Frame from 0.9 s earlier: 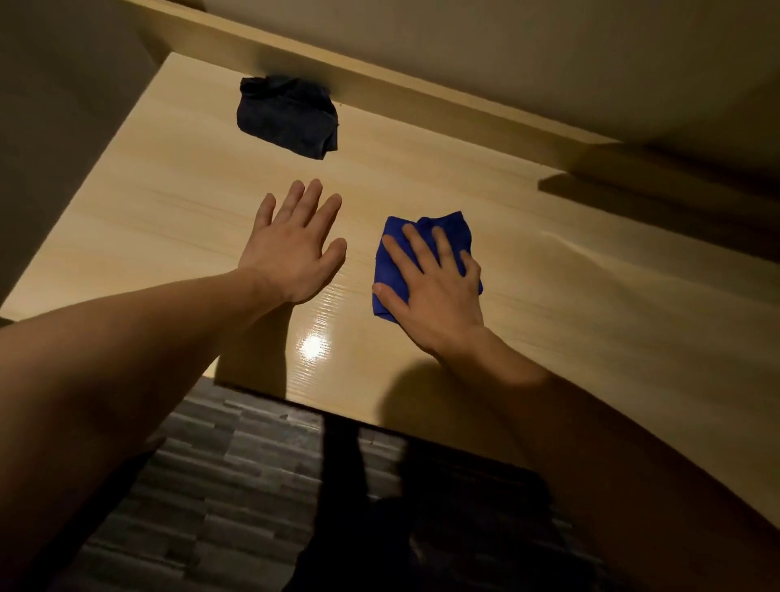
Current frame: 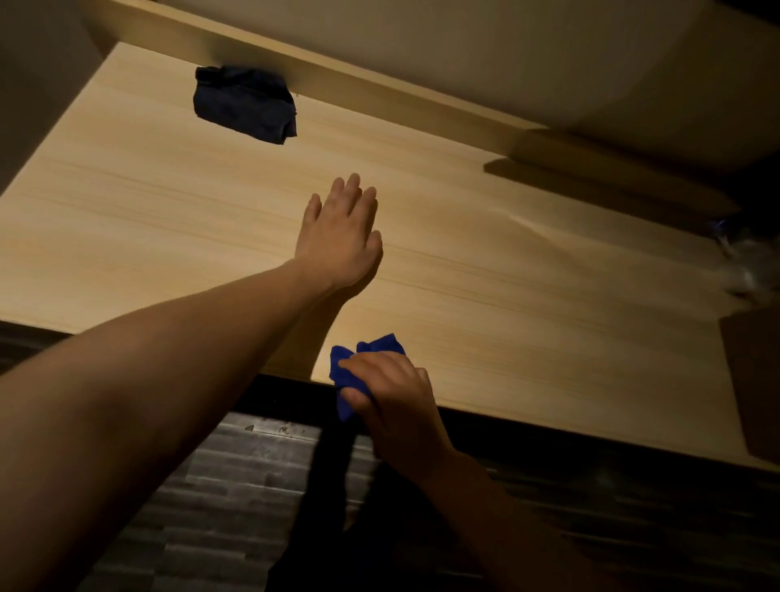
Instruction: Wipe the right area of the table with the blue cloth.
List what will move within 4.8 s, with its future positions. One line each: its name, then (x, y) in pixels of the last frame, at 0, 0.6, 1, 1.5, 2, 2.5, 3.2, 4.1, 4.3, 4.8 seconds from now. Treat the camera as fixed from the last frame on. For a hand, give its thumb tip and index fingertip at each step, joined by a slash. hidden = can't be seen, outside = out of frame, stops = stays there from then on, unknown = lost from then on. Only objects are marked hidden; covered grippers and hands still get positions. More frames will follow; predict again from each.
bright blue cloth: (368, 372) (450, 165) (453, 167) (450, 239) (438, 348) (471, 348) (498, 172) (506, 320) (499, 359) (548, 305)
left hand: (375, 228)/(368, 188) (385, 231)/(370, 192) (384, 230)/(369, 191) (383, 230)/(369, 191) (388, 231)/(376, 190) (445, 247)/(429, 204) stops
right hand: (350, 383)/(348, 363) (438, 160)/(435, 146) (425, 169)/(424, 142) (417, 247)/(421, 213) (403, 360)/(402, 321) (472, 321)/(451, 319) (470, 177)/(469, 151) (467, 329)/(473, 287) (463, 371)/(467, 332) (536, 289)/(537, 265)

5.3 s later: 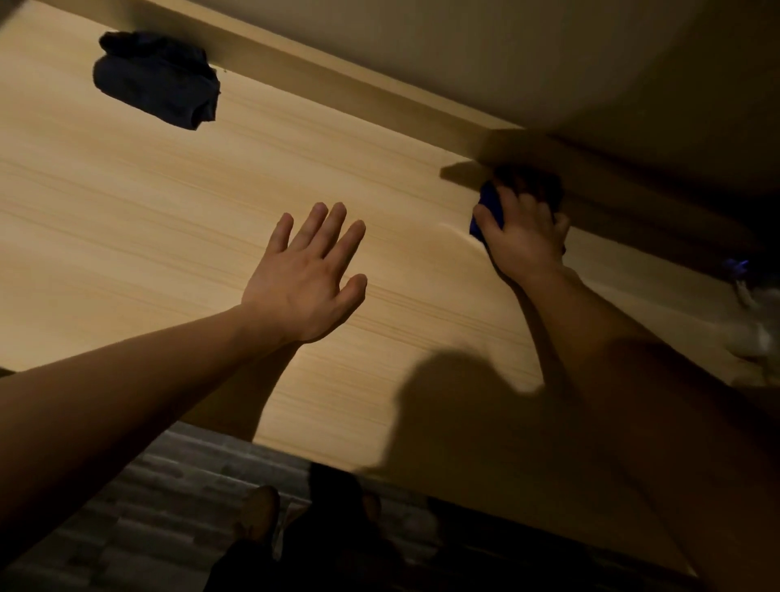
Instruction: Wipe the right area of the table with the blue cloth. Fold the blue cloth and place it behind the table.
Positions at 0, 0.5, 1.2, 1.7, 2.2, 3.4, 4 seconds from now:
bright blue cloth: (517, 210) (505, 291) (461, 458) (285, 446) (30, 312) (34, 50) outside
left hand: (364, 270)/(357, 214) (363, 270)/(356, 216) (356, 279)/(353, 224) (261, 415)/(326, 431) outside/(99, 269) (23, 53)/(42, 13) outside
right hand: (483, 207)/(495, 182) (459, 296)/(477, 255) (426, 458)/(437, 410) (230, 471)/(283, 377) outside/(113, 301) (16, 46)/(57, 21) outside/(51, 8)

